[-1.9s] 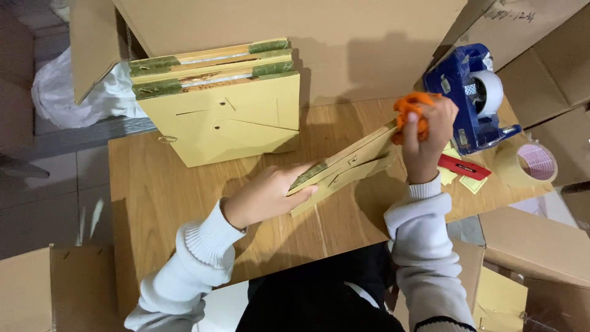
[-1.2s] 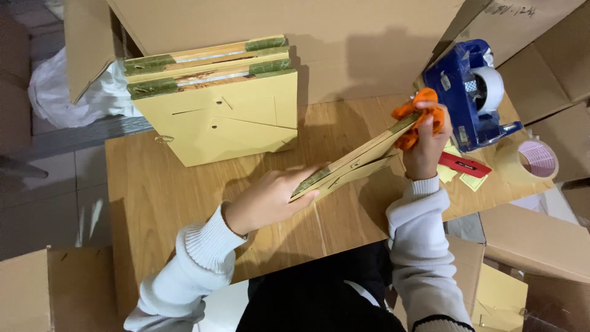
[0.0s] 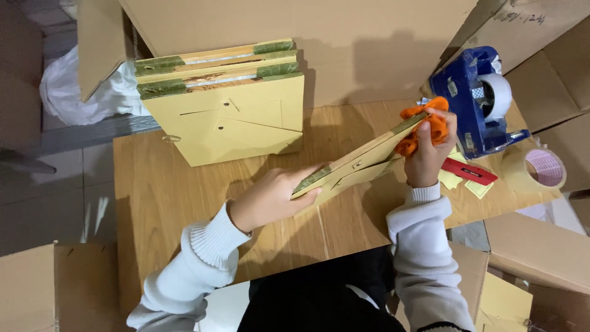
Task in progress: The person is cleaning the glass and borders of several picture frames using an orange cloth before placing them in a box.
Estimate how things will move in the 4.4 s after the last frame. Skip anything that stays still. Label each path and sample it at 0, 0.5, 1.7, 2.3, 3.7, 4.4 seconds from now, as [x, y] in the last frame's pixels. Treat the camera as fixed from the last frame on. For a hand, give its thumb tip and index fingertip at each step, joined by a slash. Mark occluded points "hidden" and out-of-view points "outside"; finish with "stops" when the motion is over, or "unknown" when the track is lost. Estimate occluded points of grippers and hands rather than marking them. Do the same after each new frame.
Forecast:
green and white picture frame with yellow back: [358, 161] [354, 160] [333, 123] [370, 134] [355, 161] [349, 173]
orange cloth: [424, 125] [407, 152] [439, 134] [438, 137] [396, 223] [416, 225]
left hand: [318, 192]/[325, 166] [314, 187]/[323, 162] [277, 153]/[278, 131] [317, 186]/[325, 154] [290, 146]/[299, 127] [300, 174]/[307, 144]
right hand: [427, 121]/[430, 113] [390, 149]/[395, 142] [460, 112]/[446, 107] [456, 117]/[448, 110] [376, 218]/[390, 219] [417, 221]/[433, 212]

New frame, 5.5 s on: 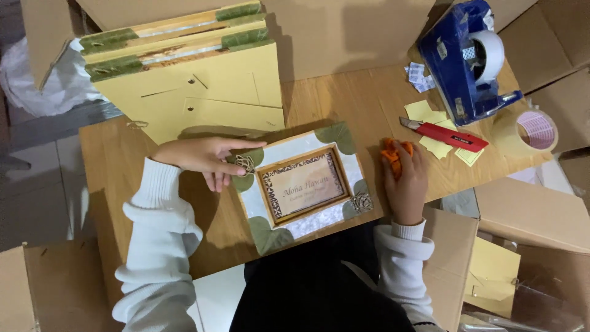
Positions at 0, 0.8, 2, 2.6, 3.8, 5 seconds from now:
orange cloth: [395, 155] [392, 158] [391, 156] [391, 157] [394, 161] [280, 166]
left hand: [246, 173]/[263, 143] [254, 183]/[269, 157] [310, 239]/[320, 229] [308, 247]/[311, 229] [252, 213]/[242, 199] [263, 220]/[250, 194]
right hand: [383, 157]/[393, 143] [381, 158]/[392, 146] [382, 158]/[392, 145] [381, 159]/[390, 145] [383, 163]/[393, 149] [272, 174]/[274, 157]

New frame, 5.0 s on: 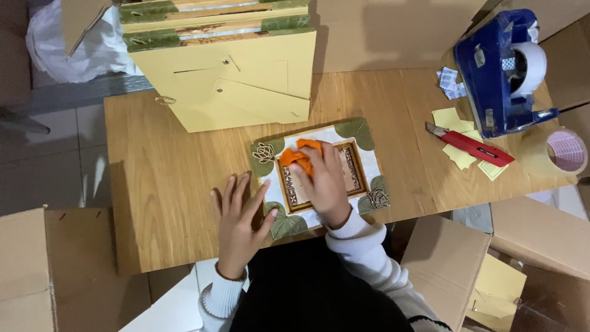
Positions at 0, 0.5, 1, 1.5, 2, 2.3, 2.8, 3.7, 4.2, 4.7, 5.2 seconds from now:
orange cloth: [301, 157] [293, 179] [307, 200] [374, 181] [368, 148] [372, 184] [328, 158] [374, 146] [300, 157] [300, 157] [301, 180]
right hand: [291, 165]/[295, 148] [281, 191]/[282, 187] [309, 210]/[299, 210] [380, 192]/[373, 190] [358, 160]/[357, 155] [374, 200]/[368, 193] [324, 169]/[318, 163] [383, 142]/[382, 150] [290, 167]/[287, 159] [294, 161]/[289, 159] [292, 192]/[289, 189]

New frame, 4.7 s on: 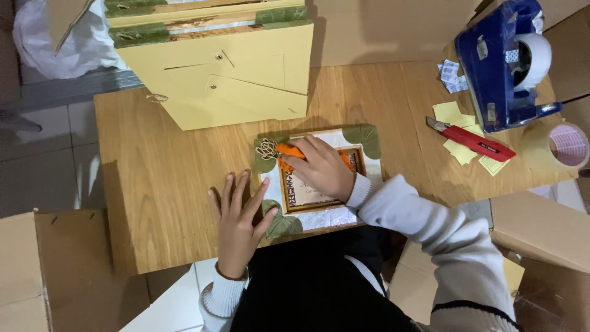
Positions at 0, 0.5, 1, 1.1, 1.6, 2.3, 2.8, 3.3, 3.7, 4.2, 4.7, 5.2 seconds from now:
orange cloth: [297, 155] [298, 179] [319, 193] [333, 191] [356, 145] [304, 160] [335, 152] [317, 156] [311, 167] [321, 185] [365, 174] [357, 156]
right hand: [290, 159]/[285, 158] [289, 191]/[286, 188] [329, 202]/[320, 206] [346, 198]/[336, 201] [358, 150]/[358, 151] [304, 168]/[299, 164] [335, 155]/[340, 153] [310, 172]/[308, 163] [294, 189]/[280, 177] [314, 209]/[303, 218] [370, 195]/[352, 201] [342, 170]/[347, 164]

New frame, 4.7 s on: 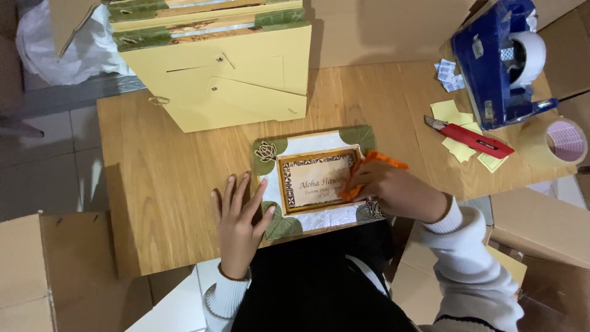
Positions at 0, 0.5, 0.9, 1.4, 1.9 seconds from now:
orange cloth: [365, 172] [357, 156] [321, 177] [340, 169] [299, 163]
right hand: [370, 192]/[353, 199] [343, 169]/[347, 163] [316, 186]/[310, 183] [333, 190]/[319, 162] [296, 175]/[293, 158]

